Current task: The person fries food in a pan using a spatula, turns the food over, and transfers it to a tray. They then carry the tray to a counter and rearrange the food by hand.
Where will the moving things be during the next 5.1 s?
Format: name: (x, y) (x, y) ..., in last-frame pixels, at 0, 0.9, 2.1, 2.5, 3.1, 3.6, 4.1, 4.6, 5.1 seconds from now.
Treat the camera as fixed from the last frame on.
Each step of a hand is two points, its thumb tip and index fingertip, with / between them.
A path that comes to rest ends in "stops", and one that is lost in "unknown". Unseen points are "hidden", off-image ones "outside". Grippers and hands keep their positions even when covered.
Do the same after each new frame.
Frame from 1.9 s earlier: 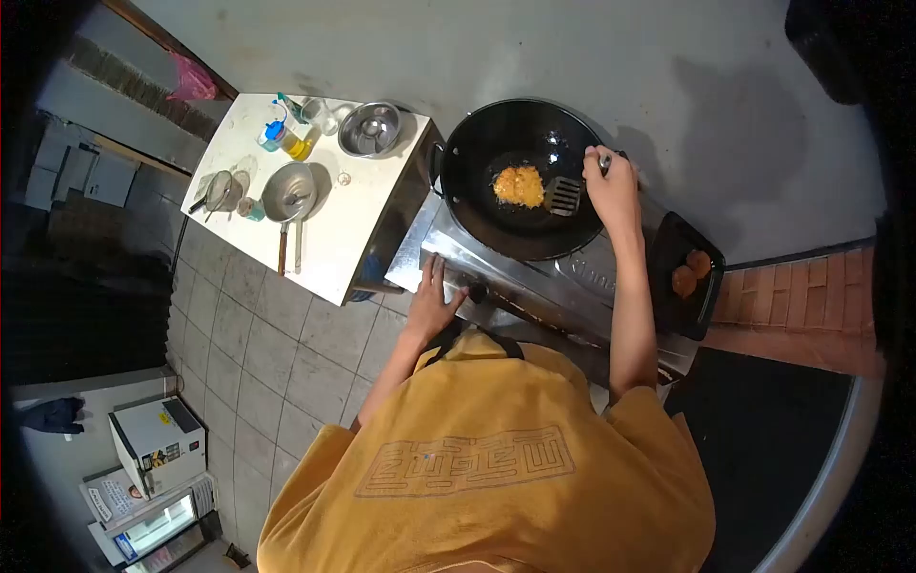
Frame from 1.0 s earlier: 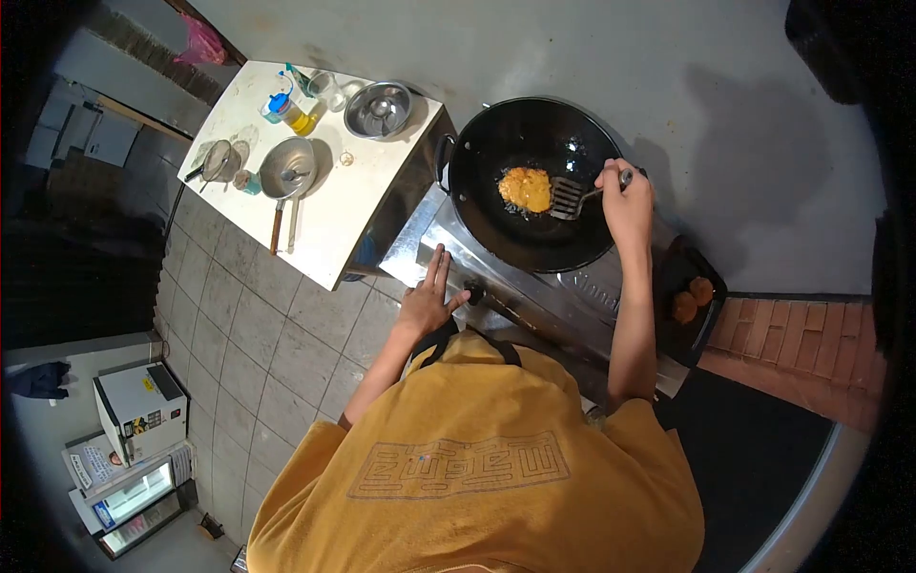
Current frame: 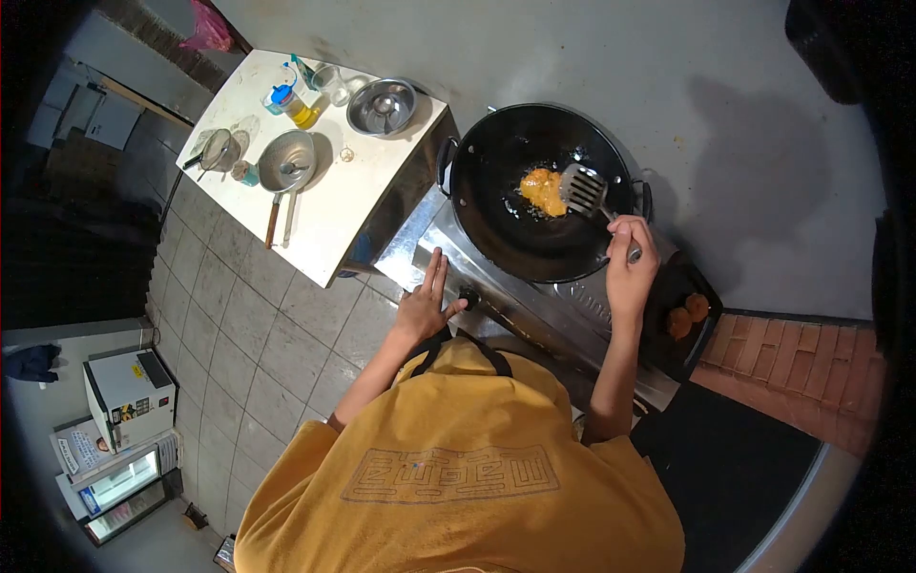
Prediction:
slotted metal spatula: (601, 206) (593, 213) (586, 222) (594, 233) (593, 236) (572, 224) (539, 225) (523, 250) (598, 243)
left hand: (467, 304)/(442, 257) (467, 307)/(443, 258) (466, 308)/(443, 258) (466, 310)/(443, 258) (465, 312)/(442, 258) (461, 308)/(441, 257) (404, 319)/(400, 309) (401, 345)/(400, 341) (362, 321)/(360, 317)
right hand: (623, 224)/(618, 228) (614, 216)/(611, 223) (591, 238)/(591, 239) (610, 240)/(609, 246) (608, 242)/(608, 248) (598, 246)/(597, 254) (557, 263)/(567, 260) (510, 262)/(536, 269) (657, 262)/(640, 270)

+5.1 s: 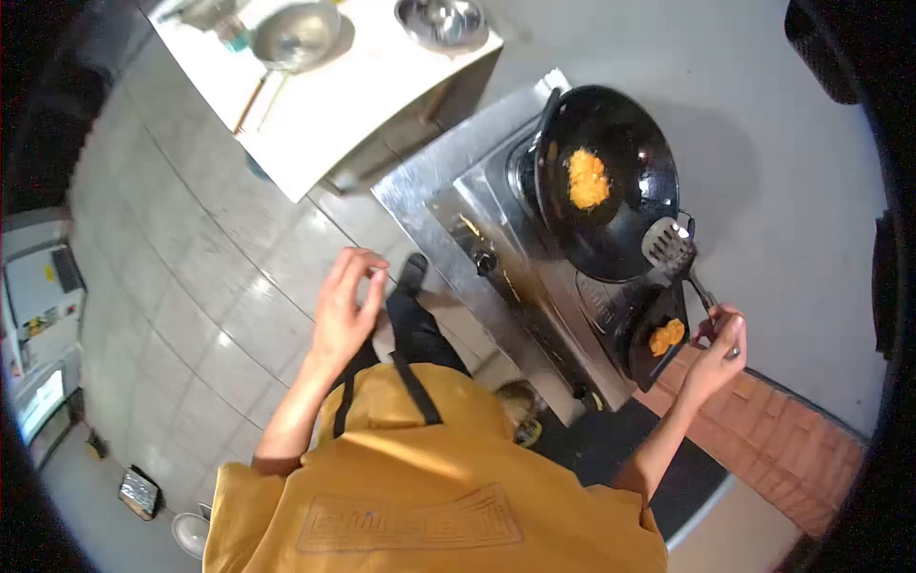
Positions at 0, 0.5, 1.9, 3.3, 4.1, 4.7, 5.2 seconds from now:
slotted metal spatula: (690, 275) (686, 270) (685, 269) (691, 257) (693, 265) (670, 227) (708, 225)
golden fritter: (587, 179) (587, 179) (587, 179) (587, 179) (587, 179) (594, 186) (634, 195)
left hand: (383, 274)/(382, 267) (462, 262)/(461, 256) (504, 272)/(479, 218) unknown
right hand: (741, 318)/(717, 314) (713, 263)/(697, 277) (686, 279)/(684, 282) (702, 255)/(697, 264) (707, 261)/(700, 270) (697, 215)/(683, 225) (728, 216)/(716, 227)

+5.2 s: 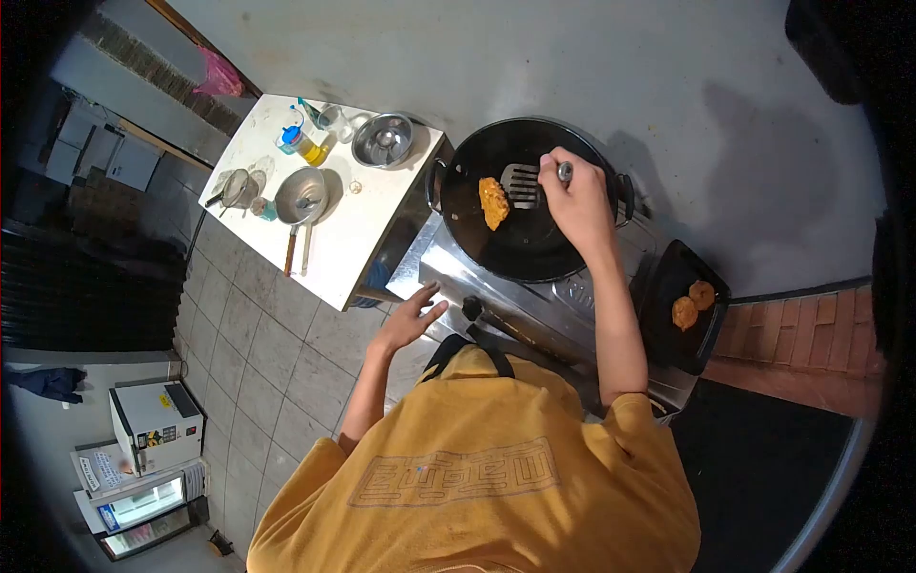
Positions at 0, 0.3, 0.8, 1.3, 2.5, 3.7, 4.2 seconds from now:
slotted metal spatula: (537, 180) (524, 188) (601, 185) (589, 199) (561, 204) (583, 243) (587, 238)
golden fritter: (492, 202) (482, 213) (520, 215) (520, 215) (507, 206) (521, 206) (521, 206)
left hand: (447, 304)/(439, 286) (448, 370)/(450, 356) (455, 417)/(467, 410) (459, 421)/(472, 417) (467, 413)/(480, 410) (460, 326)/(448, 305) (471, 314)/(441, 281)
right hand: (547, 158)/(557, 174) (535, 165)/(542, 178) (618, 155)/(626, 174) (602, 167)/(608, 183) (570, 177)/(577, 191) (631, 251)/(617, 256) (618, 256)/(606, 264)

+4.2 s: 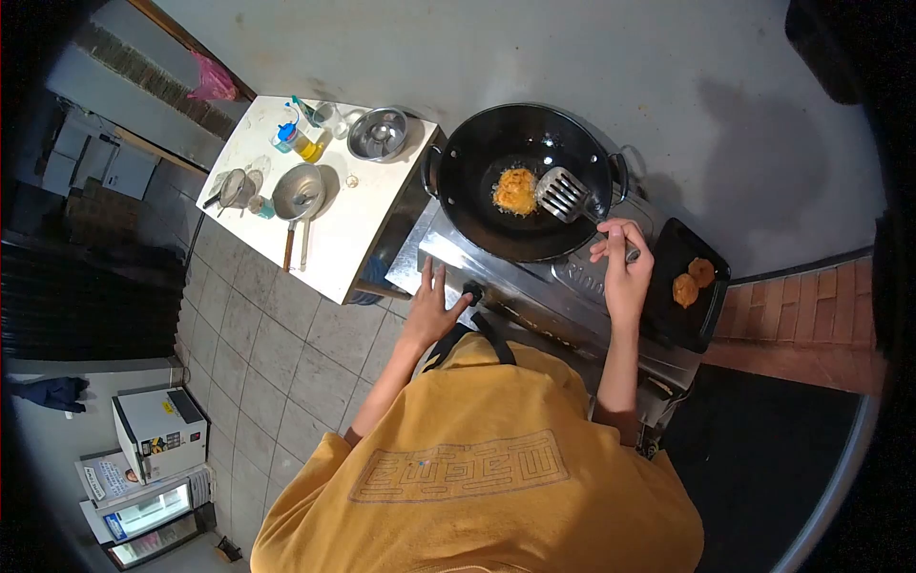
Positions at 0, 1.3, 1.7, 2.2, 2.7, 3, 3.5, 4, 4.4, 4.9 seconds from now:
right hand: (614, 227)/(603, 235) (597, 216)/(600, 226) (582, 213)/(588, 221) (576, 216)/(582, 225) (574, 221)/(584, 231) stops

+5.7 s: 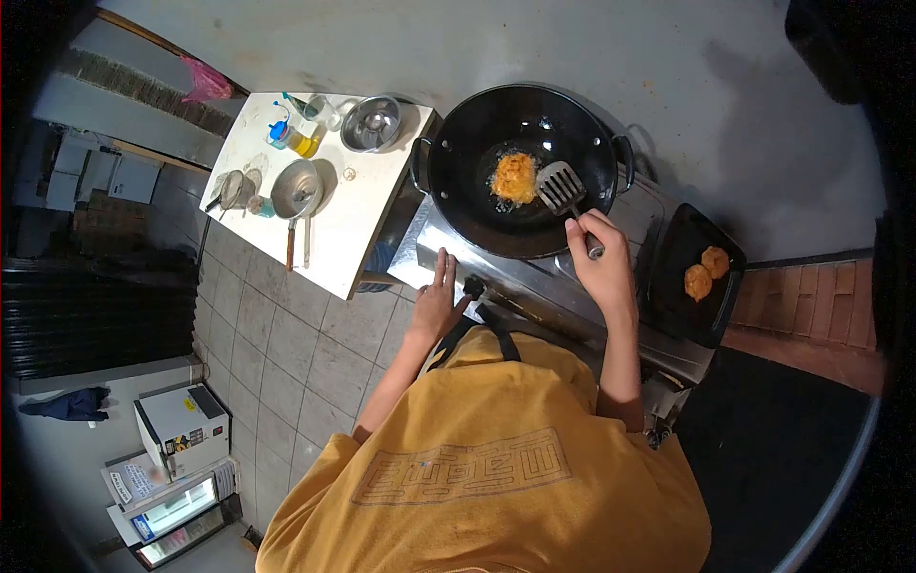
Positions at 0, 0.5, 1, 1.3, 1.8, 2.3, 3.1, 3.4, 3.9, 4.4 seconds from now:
slotted metal spatula: (572, 206) (572, 207) (558, 201) (549, 203) (547, 201) (543, 199) (548, 183) (540, 177) (538, 175) (570, 168)
right hand: (571, 224)/(583, 236) (571, 224)/(583, 236) (567, 214)/(574, 227) (563, 207)/(569, 221) (566, 202)/(570, 216) (554, 202)/(558, 214) (566, 175)/(566, 187) (557, 160)/(560, 172) (546, 158)/(550, 170) (575, 140)/(593, 159)

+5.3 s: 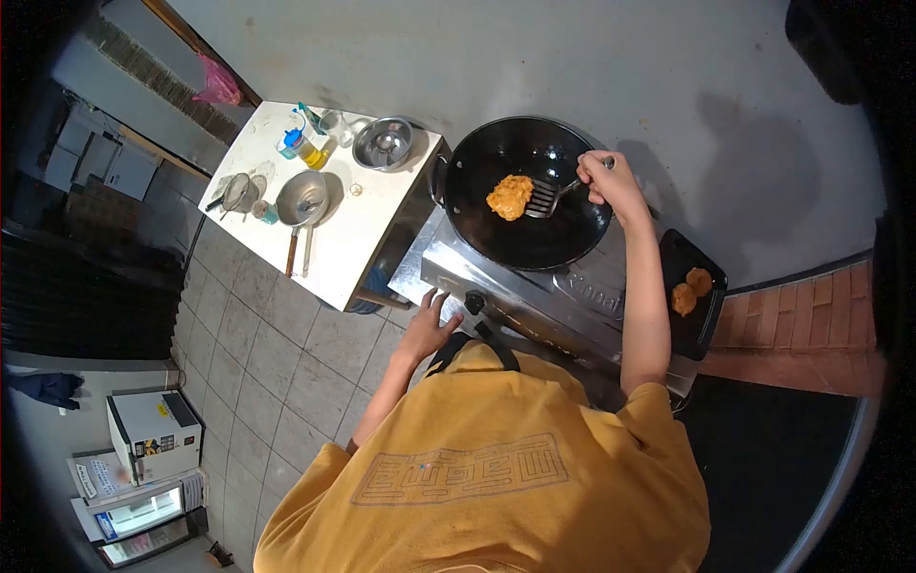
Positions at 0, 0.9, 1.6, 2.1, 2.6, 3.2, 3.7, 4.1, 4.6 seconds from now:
slotted metal spatula: (558, 195) (573, 171) (570, 206) (545, 195) (529, 187) (519, 193) (517, 208) (495, 217) (484, 227)
golden fritter: (510, 196) (521, 201) (516, 198) (502, 186) (487, 179) (482, 197) (481, 200) stops
left hand: (462, 317)/(447, 292) (468, 323)/(457, 328) (476, 308)/(462, 310) (476, 309)/(465, 308) (476, 311)/(470, 302) (444, 315)/(434, 315) (415, 298)/(409, 300) (393, 269)/(390, 270) (389, 263)/(386, 263)
right hand: (585, 160)/(590, 177) (584, 133)/(588, 150) (579, 162)/(584, 180) (572, 170)/(573, 180) (560, 172)/(553, 176) (546, 181)/(543, 185) (548, 233)/(541, 222) (518, 249)/(514, 238) (492, 277)/(488, 268)

